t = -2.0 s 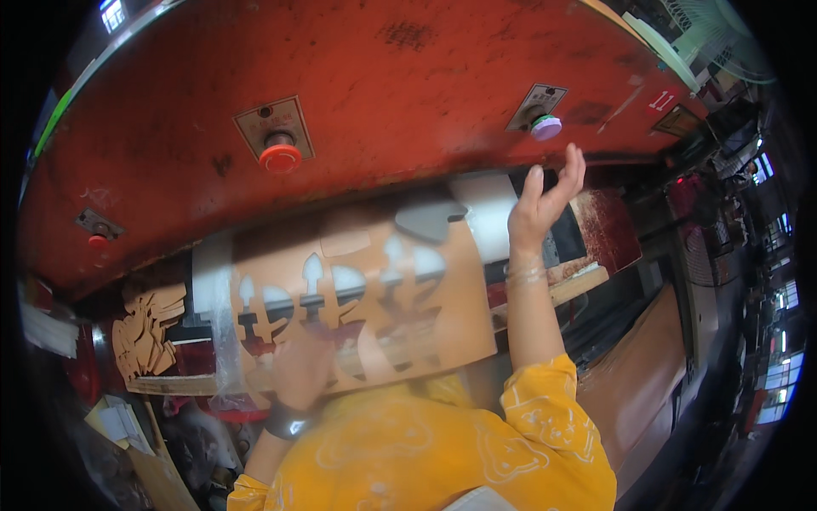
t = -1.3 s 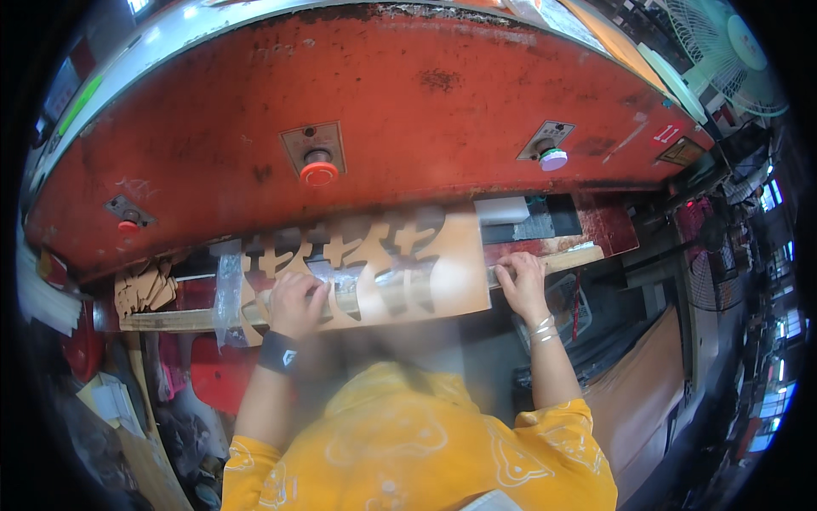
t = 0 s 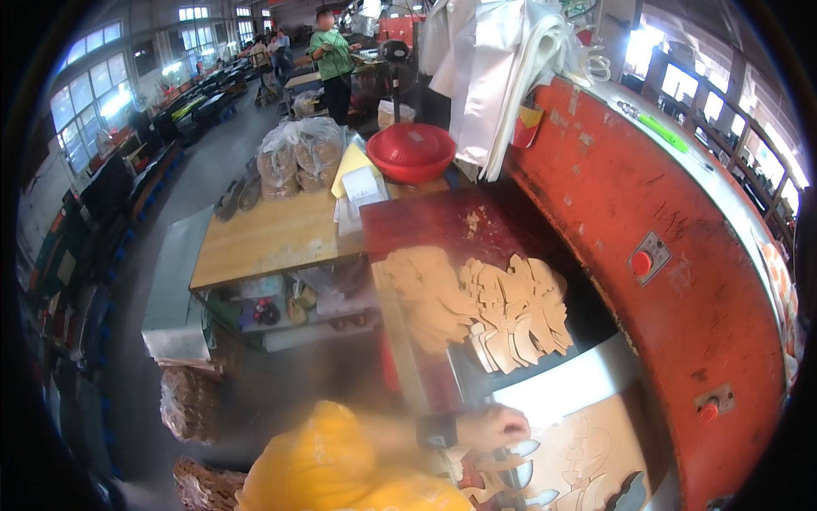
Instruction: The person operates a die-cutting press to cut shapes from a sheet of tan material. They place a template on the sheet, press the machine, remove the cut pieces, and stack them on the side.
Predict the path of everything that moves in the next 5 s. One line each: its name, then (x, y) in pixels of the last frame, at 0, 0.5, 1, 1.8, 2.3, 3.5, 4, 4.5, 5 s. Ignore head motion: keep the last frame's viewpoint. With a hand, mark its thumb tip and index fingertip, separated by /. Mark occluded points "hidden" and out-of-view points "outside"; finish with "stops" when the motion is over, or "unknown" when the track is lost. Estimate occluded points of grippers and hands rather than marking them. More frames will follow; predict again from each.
tan leather sheet with cut-outs: (574, 466) (574, 466) (574, 466) (548, 492) (561, 484) (569, 466) (559, 487) (536, 492) (571, 479)
bunch of tan cut leather pieces: hidden hidden hidden hidden outside (634, 490) (646, 464) (671, 407) outside
left hand: (523, 441)/(523, 439) (457, 421)/(469, 398) (478, 427)/(487, 400) (469, 469)/(488, 452) outside (649, 473)/(648, 489) (650, 430)/(656, 447) (645, 426)/(658, 427) outside

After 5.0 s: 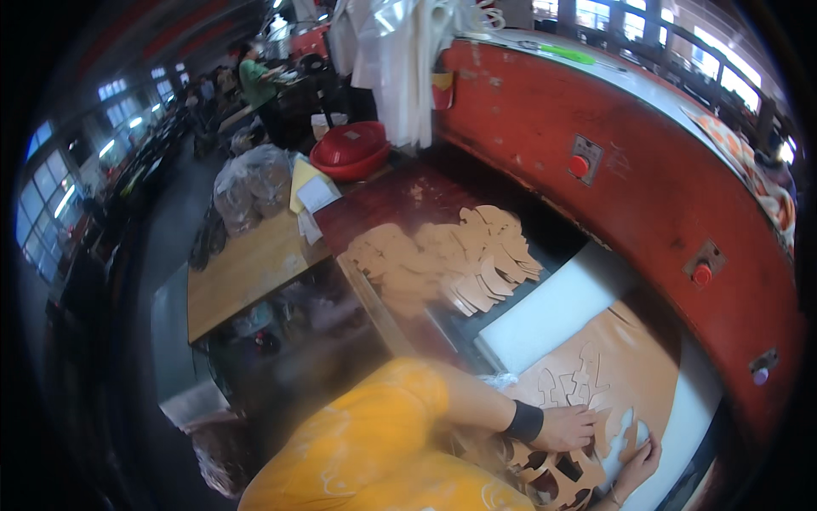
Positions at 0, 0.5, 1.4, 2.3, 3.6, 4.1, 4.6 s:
tan leather sheet with cut-outs: (600, 390) (594, 404) (612, 400) (593, 407) (583, 383) stops
bunch of tan cut leather pieces: (597, 428) (603, 397) (608, 421) (582, 273) (520, 234) (418, 260) (389, 277)
left hand: (571, 445)/(582, 439) (574, 415)/(590, 418) (587, 434)/(608, 420) (586, 242)/(593, 239) (518, 235)/(526, 225) (416, 242)/(430, 234) (383, 326)/(388, 304)
right hand: (649, 443)/(651, 435) (550, 480)/(557, 475) (607, 430)/(613, 411) (570, 439)/(586, 425) (545, 304)/(572, 263) (489, 299)/(500, 269) (499, 354)/(499, 333)

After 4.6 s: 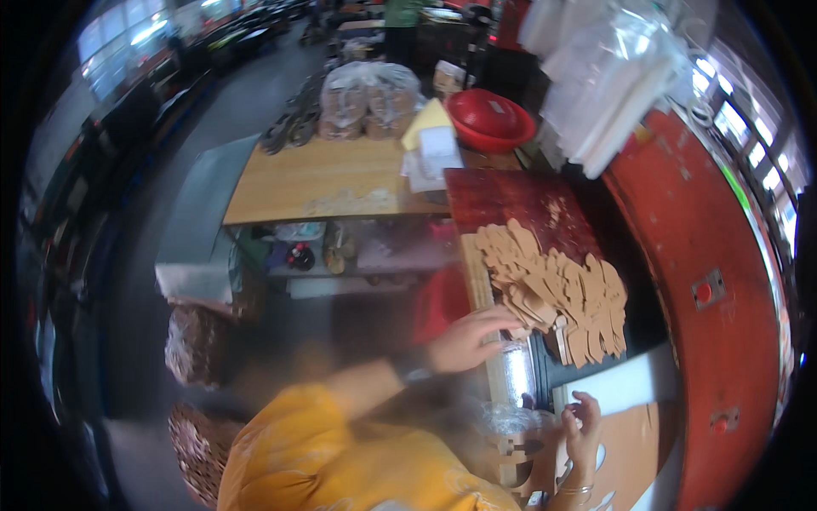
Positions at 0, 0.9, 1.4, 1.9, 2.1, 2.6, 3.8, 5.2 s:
left hand: (493, 343)/(510, 326) (283, 396)/(277, 382) (210, 352)/(214, 348) (121, 381)/(125, 371) (96, 376)/(99, 370) (76, 324)/(78, 324) (154, 127)/(158, 126) (312, 37)/(310, 37)
right hand: (566, 414)/(576, 396) (266, 408)/(250, 388) (202, 352)/(189, 348) (101, 342)/(104, 356) (79, 339)/(83, 354) (67, 309)/(71, 325) (148, 116)/(152, 116) (315, 26)/(319, 28)

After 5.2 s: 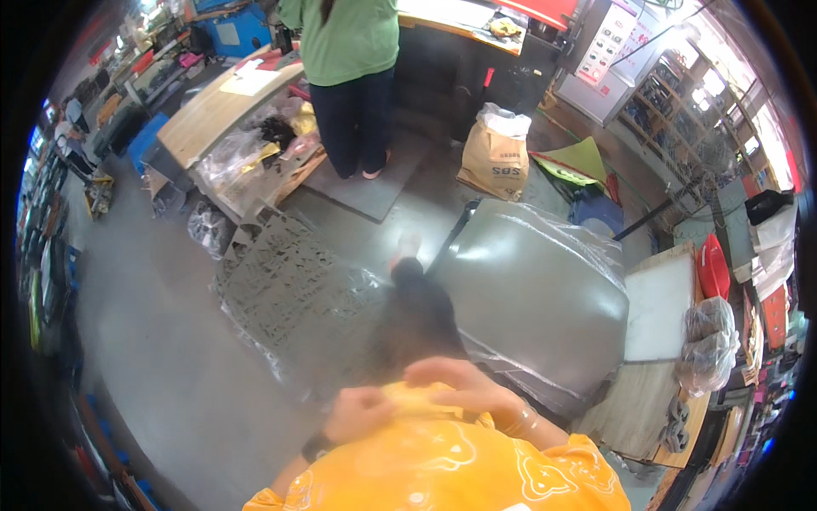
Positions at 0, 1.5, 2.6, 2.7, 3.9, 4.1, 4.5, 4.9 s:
left hand: (391, 403)/(386, 407) (430, 24)/(423, 14) (417, 75)/(410, 78) (414, 74)/(408, 77) (353, 19)/(351, 16) (355, 20)/(353, 16) (362, 20)/(360, 17) (364, 25)/(362, 21)
right hand: (431, 401)/(411, 373) (430, 7)/outside outside outside (401, 8)/(394, 10) (416, 10)/(407, 11) stops

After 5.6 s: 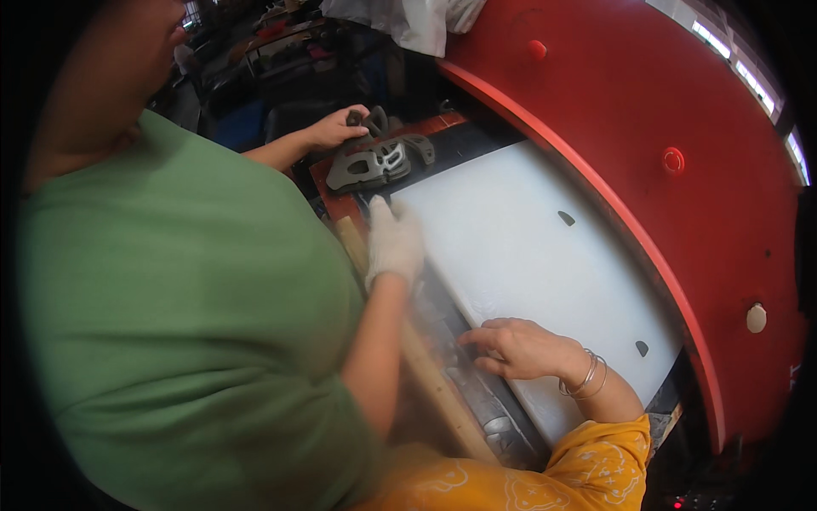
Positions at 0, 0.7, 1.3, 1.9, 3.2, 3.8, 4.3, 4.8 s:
left hand: (391, 374)/(394, 351) (364, 449)/(359, 433) outside/(367, 508) (332, 498)/(327, 487) (448, 232)/(447, 220) (445, 262)/(443, 248) (449, 259)/(447, 245) (449, 257)/(441, 248)
right hand: (482, 363)/(463, 341) (457, 448)/(433, 425) outside (477, 48)/(506, 0) outside (464, 161)/(472, 145) (461, 167)/(464, 153) (497, 340)/(508, 278)

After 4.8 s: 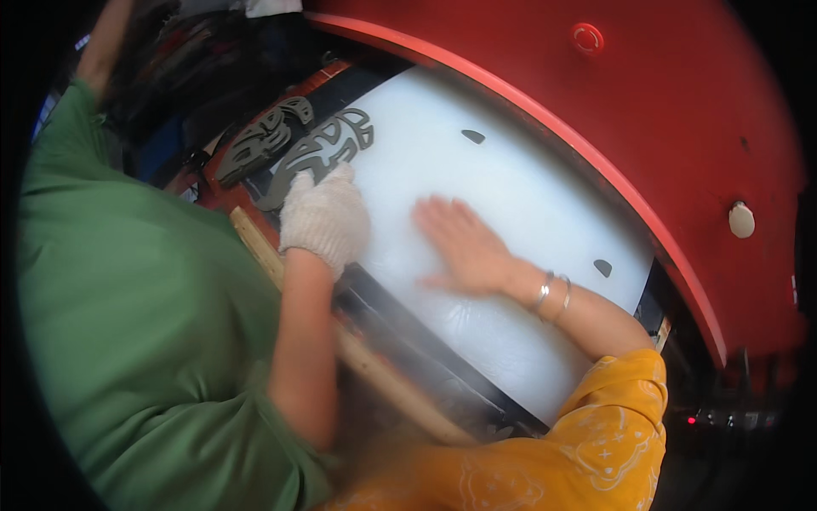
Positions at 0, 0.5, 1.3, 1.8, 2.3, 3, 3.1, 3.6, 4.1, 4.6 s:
left hand: (350, 212)/(343, 206) (342, 214)/(336, 212) (363, 251)/(354, 245) (338, 433)/(341, 430) (339, 462)/(342, 460) (350, 481)/(355, 484) (348, 476)/(353, 477) outside outside outside
right hand: (421, 285)/(417, 218) (439, 291)/(445, 223) (362, 139)/(368, 110) (375, 176)/(386, 134) (399, 267)/(381, 217) (380, 366)/(360, 368) outside outside outside/(288, 510) outside

